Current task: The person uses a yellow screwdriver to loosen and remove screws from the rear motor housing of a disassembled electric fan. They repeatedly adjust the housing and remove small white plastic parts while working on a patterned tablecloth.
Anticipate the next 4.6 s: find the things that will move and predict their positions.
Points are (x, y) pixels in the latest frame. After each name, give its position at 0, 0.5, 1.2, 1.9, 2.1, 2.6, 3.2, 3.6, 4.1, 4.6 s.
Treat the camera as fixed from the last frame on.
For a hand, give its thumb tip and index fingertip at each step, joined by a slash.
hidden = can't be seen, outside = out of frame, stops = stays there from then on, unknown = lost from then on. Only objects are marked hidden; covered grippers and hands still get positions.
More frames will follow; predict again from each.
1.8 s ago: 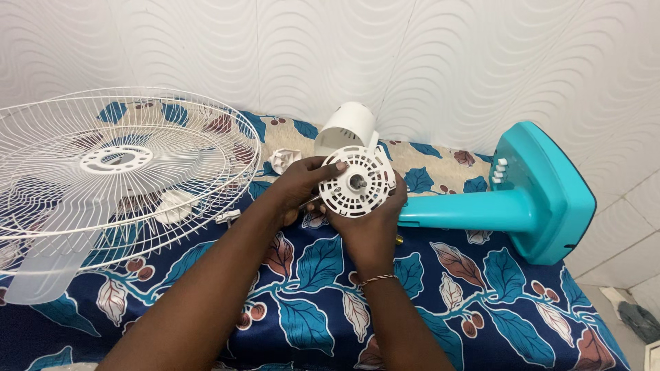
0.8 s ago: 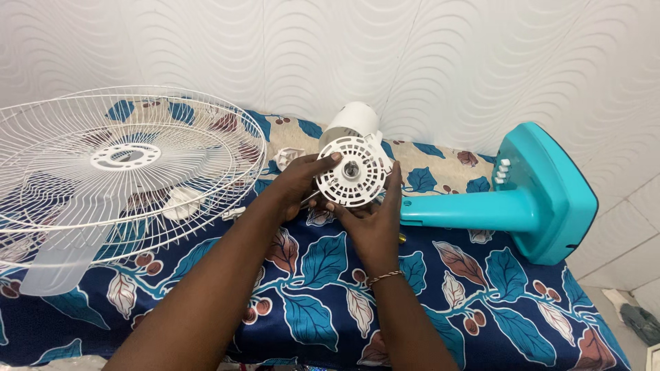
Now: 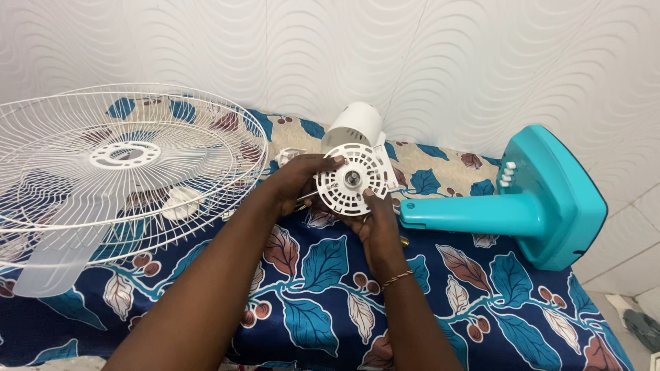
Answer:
fan motor with white vented cover: (353, 179) (353, 178) (367, 174) (365, 176) (361, 178) (356, 180) stops
left hand: (341, 159)/(346, 173) (342, 159)/(342, 166) (267, 212)/(268, 196) (242, 299)/(239, 276) (246, 293)/(240, 285) (292, 258)/(291, 250) (351, 199)/(349, 194) (356, 202)/(348, 196) (355, 195)/(337, 194) (352, 193)/(335, 194)

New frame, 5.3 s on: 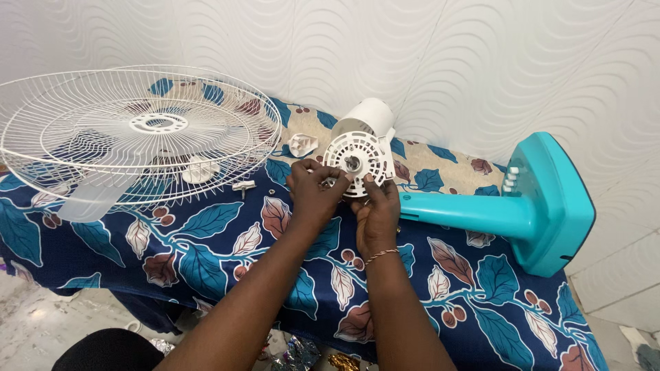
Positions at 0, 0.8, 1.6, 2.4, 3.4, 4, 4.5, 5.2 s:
left hand: (351, 183)/(340, 180) (351, 179)/(341, 184) (354, 182)/(343, 181) (357, 170)/(317, 167) (362, 170)/(348, 159) (365, 175)/(351, 164) (365, 176)/(353, 162) (356, 169)/(350, 162)
right hand: (369, 178)/(371, 169) (369, 179)/(372, 170) (367, 178)/(371, 168) (375, 173)/(372, 170) (382, 175)/(372, 166) (380, 178)/(370, 170) (370, 191)/(379, 190) (373, 238)/(383, 228)

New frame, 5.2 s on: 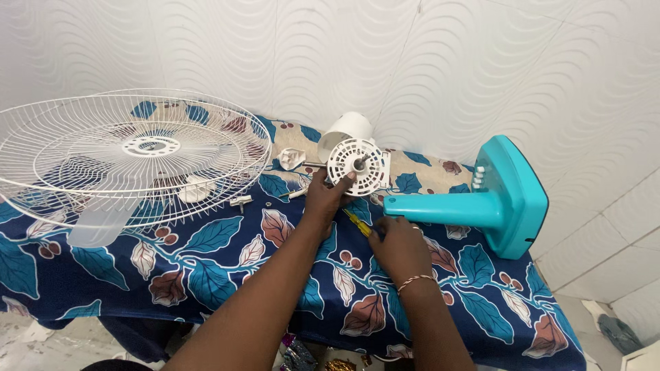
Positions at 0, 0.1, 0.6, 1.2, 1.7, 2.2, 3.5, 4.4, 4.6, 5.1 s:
yellow screwdriver: (361, 226) (364, 228) (396, 201) (378, 181) (372, 177) (362, 171) (370, 179) hidden hidden hidden
right hand: (372, 236)/(379, 226) (367, 244)/(374, 228) (404, 192)/(405, 190) (392, 178)/(393, 173) (371, 176)/(374, 160) (357, 174)/(359, 146) (376, 186)/(381, 174) (366, 181)/(378, 166) (367, 182)/(367, 166) (368, 173)/(382, 182)

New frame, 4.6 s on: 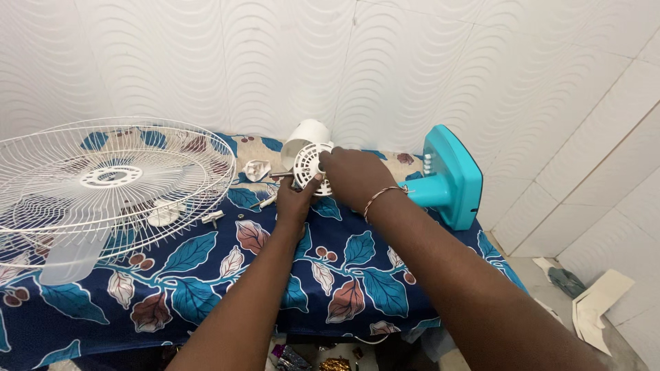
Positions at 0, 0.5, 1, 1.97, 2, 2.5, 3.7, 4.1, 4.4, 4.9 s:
right hand: (332, 178)/(329, 164) (332, 170)/(346, 177) (333, 170)/(336, 162) (333, 174)/(336, 166) (331, 174)/(337, 167) (335, 171)/(343, 163) (329, 174)/(334, 167) (327, 174)/(337, 179) (328, 182)/(333, 174) (338, 175)/(343, 173)

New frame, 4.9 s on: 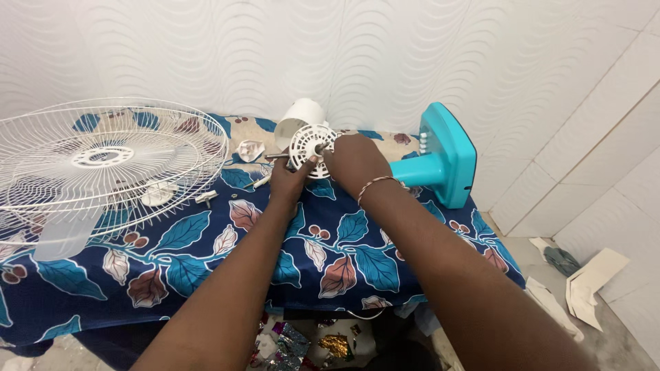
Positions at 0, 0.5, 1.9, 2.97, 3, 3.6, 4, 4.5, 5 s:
fan motor with white vented cover: (312, 151) (310, 151) (311, 152) (330, 160) (330, 160) (274, 131) (276, 129) (290, 138) (297, 141)
yellow screwdriver: hidden (326, 161) hidden (339, 209) (338, 208) (334, 199) stops
left hand: (314, 159)/(304, 153) (311, 158)/(302, 151) (314, 159)/(303, 153) (330, 167)/(311, 145) (330, 167)/(312, 145) (267, 139)/(271, 136) (268, 140)/(274, 135) (285, 145)/(283, 145) (292, 148)/(288, 148)
right hand: (329, 157)/(334, 155) (327, 166)/(338, 139) (321, 155)/(334, 150) (343, 217)/(348, 210) (342, 218)/(346, 210) (337, 203)/(348, 200) (315, 192)/(310, 185) (319, 160)/(320, 156) (321, 152)/(325, 153)

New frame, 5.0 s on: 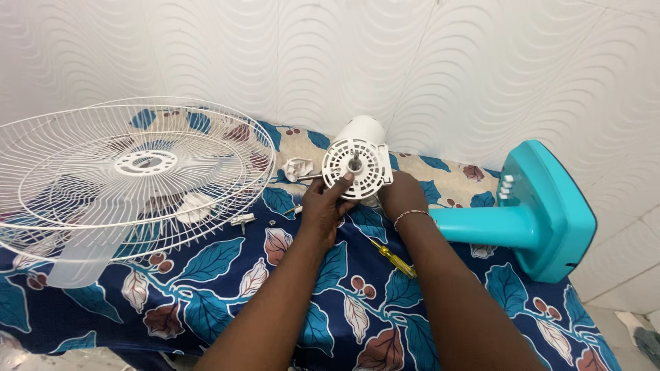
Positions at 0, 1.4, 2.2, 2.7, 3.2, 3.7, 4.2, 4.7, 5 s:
right hand: (379, 179)/(383, 180) (392, 174)/(386, 170) (385, 166)/(389, 162) (380, 163)/(381, 160) (376, 168)/(385, 151) (381, 173)/(382, 160) (380, 178)/(382, 163) (376, 173)/(379, 161) (378, 173)/(380, 170)

